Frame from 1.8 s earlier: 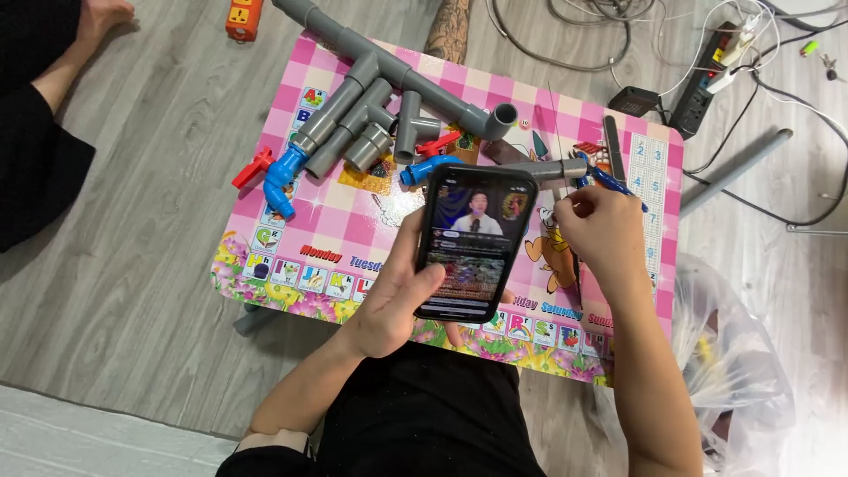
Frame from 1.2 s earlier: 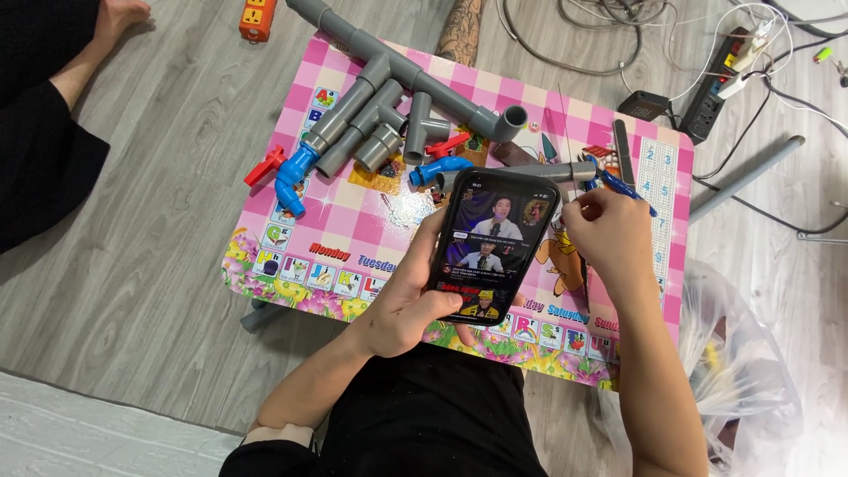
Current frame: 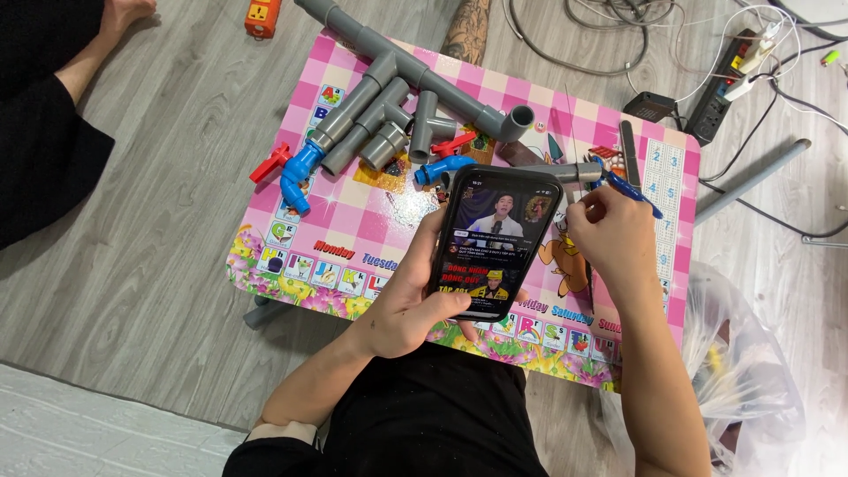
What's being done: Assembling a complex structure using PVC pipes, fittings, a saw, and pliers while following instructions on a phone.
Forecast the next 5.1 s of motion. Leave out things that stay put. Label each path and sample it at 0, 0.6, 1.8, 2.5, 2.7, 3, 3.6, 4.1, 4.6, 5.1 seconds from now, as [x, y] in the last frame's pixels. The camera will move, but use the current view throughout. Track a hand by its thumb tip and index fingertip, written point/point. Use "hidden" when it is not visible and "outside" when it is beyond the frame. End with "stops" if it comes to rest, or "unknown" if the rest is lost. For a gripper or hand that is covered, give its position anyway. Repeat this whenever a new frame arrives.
black smartphone: [492, 244] [492, 247] [473, 230] [483, 234] [484, 235] [481, 235] [477, 234] stops
left hand: [472, 299]/[485, 204] [457, 317]/[487, 212] [442, 295]/[454, 193] [445, 290]/[459, 198] [436, 306]/[462, 196] [435, 304]/[457, 198] [438, 280]/[453, 193] [442, 283]/[451, 189] [440, 288]/[446, 190] [434, 294]/[447, 188]
right hand: [578, 206]/[578, 202] [580, 207]/[581, 204] [625, 194]/[636, 160] [611, 178]/[602, 173] [598, 180]/[587, 179] [597, 179]/[588, 178] [590, 186]/[582, 177] stops

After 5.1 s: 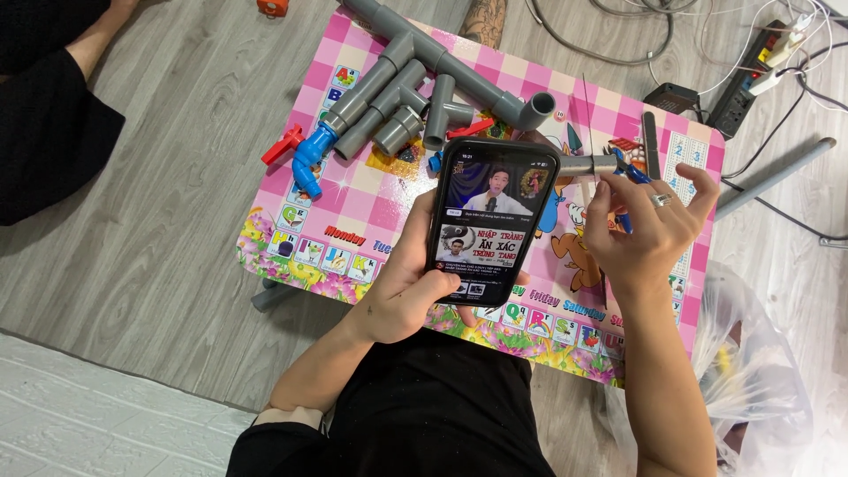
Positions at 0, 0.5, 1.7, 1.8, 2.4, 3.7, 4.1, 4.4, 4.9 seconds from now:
black smartphone: [490, 221] [488, 221] [486, 219] [487, 219] [485, 217] [475, 215] [459, 208] [415, 193] [107, 199]
thin hacksaw blade: [594, 178] [592, 177] [591, 177] [591, 177] [587, 178] [586, 177] [584, 178] [582, 179] [578, 185]
left hand: [446, 287]/[463, 179] [449, 281]/[465, 181] [450, 281]/[457, 177] [449, 286]/[459, 175] [449, 282]/[459, 174] [436, 285]/[449, 178] [418, 290]/[429, 166] [376, 271]/[385, 152] [55, 253]/[75, 162]
right hand: [613, 186]/[603, 178] [612, 184]/[600, 178] [608, 186]/[597, 178] [609, 187]/[596, 178] [603, 186]/[593, 178] [600, 185]/[587, 179] [595, 187]/[584, 180] [591, 183]/[582, 181] [596, 191]/[585, 191]

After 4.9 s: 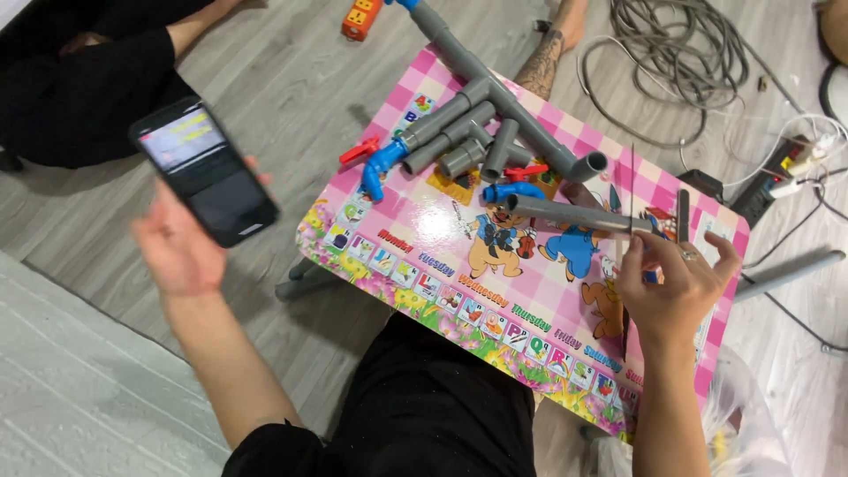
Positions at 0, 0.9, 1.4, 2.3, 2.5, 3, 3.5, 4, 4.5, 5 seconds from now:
black smartphone: [204, 172] [199, 191] [230, 217] [198, 287] stops
thin hacksaw blade: [629, 232] [619, 227] [616, 232] [630, 223] [627, 226] [639, 220] [643, 160] [624, 147] [626, 149] [611, 146]
straight gray PVC pipe: [578, 215] [578, 215] [578, 215] [578, 215] [578, 215] [590, 204] [589, 161] [575, 162] [574, 166] [560, 131]
left hand: [159, 211]/[184, 134] [171, 219]/[187, 160] [179, 222]/[215, 200] [291, 133]/[289, 136] [526, 229]/[566, 212] [553, 203]/[587, 189] [567, 173]/[563, 146] [563, 178]/[535, 157] [563, 181]/[538, 162] [553, 147]/[526, 127]
right hand: [645, 240]/[636, 238] [642, 231]/[635, 228] [637, 225]/[637, 218] [636, 229]/[644, 258] [644, 225]/[645, 246] [637, 238]/[648, 247] [644, 223]/[662, 213] [626, 219]/[604, 240] [624, 220]/[605, 261] [617, 220]/[601, 259]

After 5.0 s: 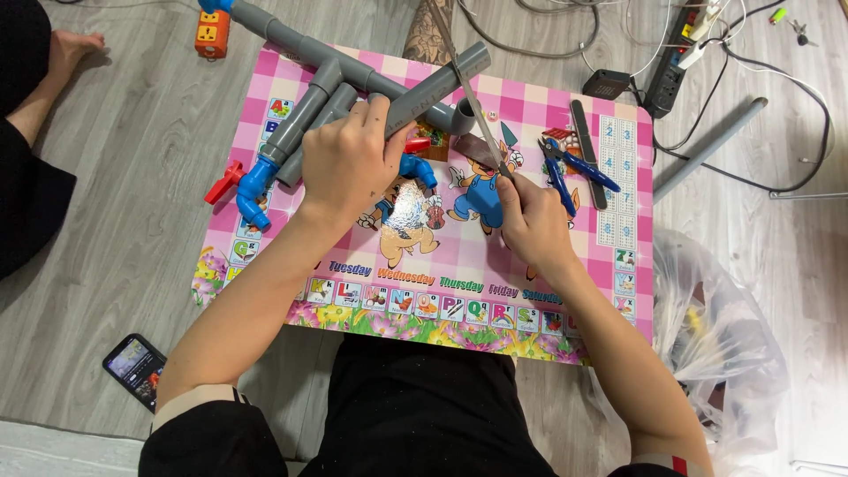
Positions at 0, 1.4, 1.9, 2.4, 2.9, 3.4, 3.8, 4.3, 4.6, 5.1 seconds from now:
thin hacksaw blade: [473, 101] [535, 202] [534, 202] [537, 195] [534, 190] [537, 199] [534, 196] [527, 183] [526, 180] [533, 194]
straight gray PVC pipe: [413, 102] [492, 215] [510, 198] [515, 199] [510, 192] [508, 194] [511, 199] [517, 203] [512, 196] [512, 198]
left hand: [411, 121]/[380, 108] [489, 226]/[477, 209] [514, 210]/[504, 189] [517, 209]/[505, 191] [512, 200]/[495, 189] [510, 202]/[492, 192] [513, 206]/[492, 199] [519, 208]/[497, 201] [513, 200]/[493, 196] [512, 202]/[492, 196]
right hand: [503, 175]/[505, 217] [557, 265]/[567, 277] [554, 254]/[551, 227] [556, 238]/[548, 218] [555, 237]/[547, 212] [564, 254]/[558, 230] [556, 247]/[555, 224] [551, 233]/[547, 206] [560, 240]/[554, 216] [572, 263]/[557, 234]

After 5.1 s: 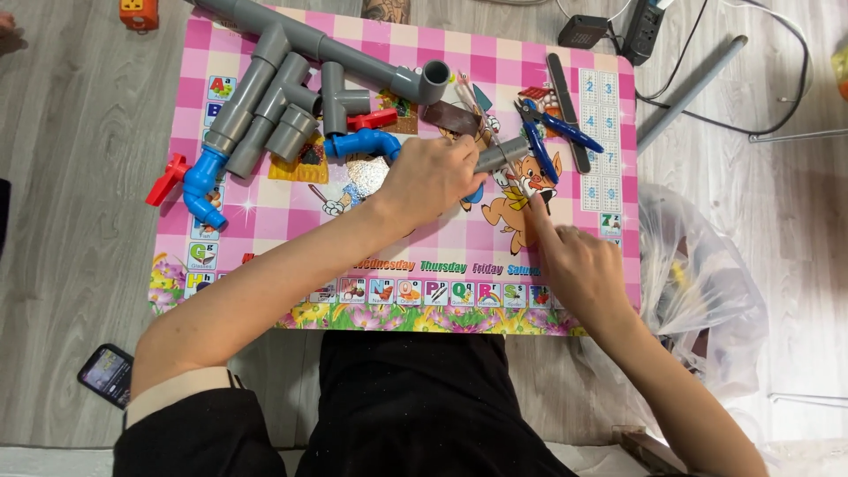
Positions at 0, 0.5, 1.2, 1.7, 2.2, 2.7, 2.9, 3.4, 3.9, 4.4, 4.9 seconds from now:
thin hacksaw blade: [502, 155] [504, 163] [512, 176] [500, 148] [513, 164] [515, 172] [509, 158] [513, 167] [504, 149] [511, 167] [500, 149]
straight gray PVC pipe: [482, 160] [482, 160] [485, 172] [489, 179] [488, 167] stops
left hand: [481, 166]/[458, 160] [480, 169]/[457, 163] [490, 181]/[466, 170] [486, 190]/[468, 179] [495, 179]/[469, 168] [488, 179]/[468, 171] [487, 173]/[465, 162] [493, 180]/[471, 170] stops
right hand: [549, 227]/[531, 197] [552, 245]/[534, 209] [559, 254]/[539, 214] [538, 226]/[519, 183] [568, 245]/[546, 203] [558, 244]/[538, 205] [554, 241]/[540, 201] [559, 249]/[543, 209] [542, 226]/[534, 186] [565, 257]/[545, 214] [545, 225]/[532, 181]

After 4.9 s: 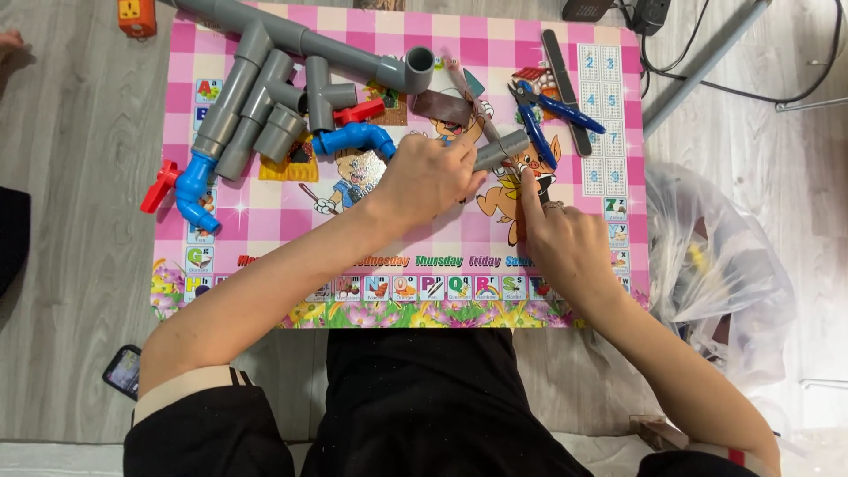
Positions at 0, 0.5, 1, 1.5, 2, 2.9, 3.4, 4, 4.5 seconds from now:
thin hacksaw blade: [494, 138] [505, 155] [493, 138] [490, 136] [500, 149] [498, 156] [506, 155] [495, 133] [512, 169]
straight gray PVC pipe: [482, 158] [478, 157] [480, 159] [477, 155] [475, 155] [436, 168] stops
left hand: [485, 167]/[462, 159] [485, 168]/[461, 156] [481, 169]/[460, 157] [482, 165]/[458, 154] [475, 162]/[455, 151] [475, 160]/[454, 135] [491, 161]/[457, 150] stops
right hand: [545, 214]/[529, 169] [568, 241]/[545, 200] [549, 223]/[529, 178] [551, 216]/[528, 174] [556, 229]/[537, 190] [542, 232]/[533, 209] [535, 222]/[555, 236] [526, 202]/[545, 221] [548, 240]/[567, 258]

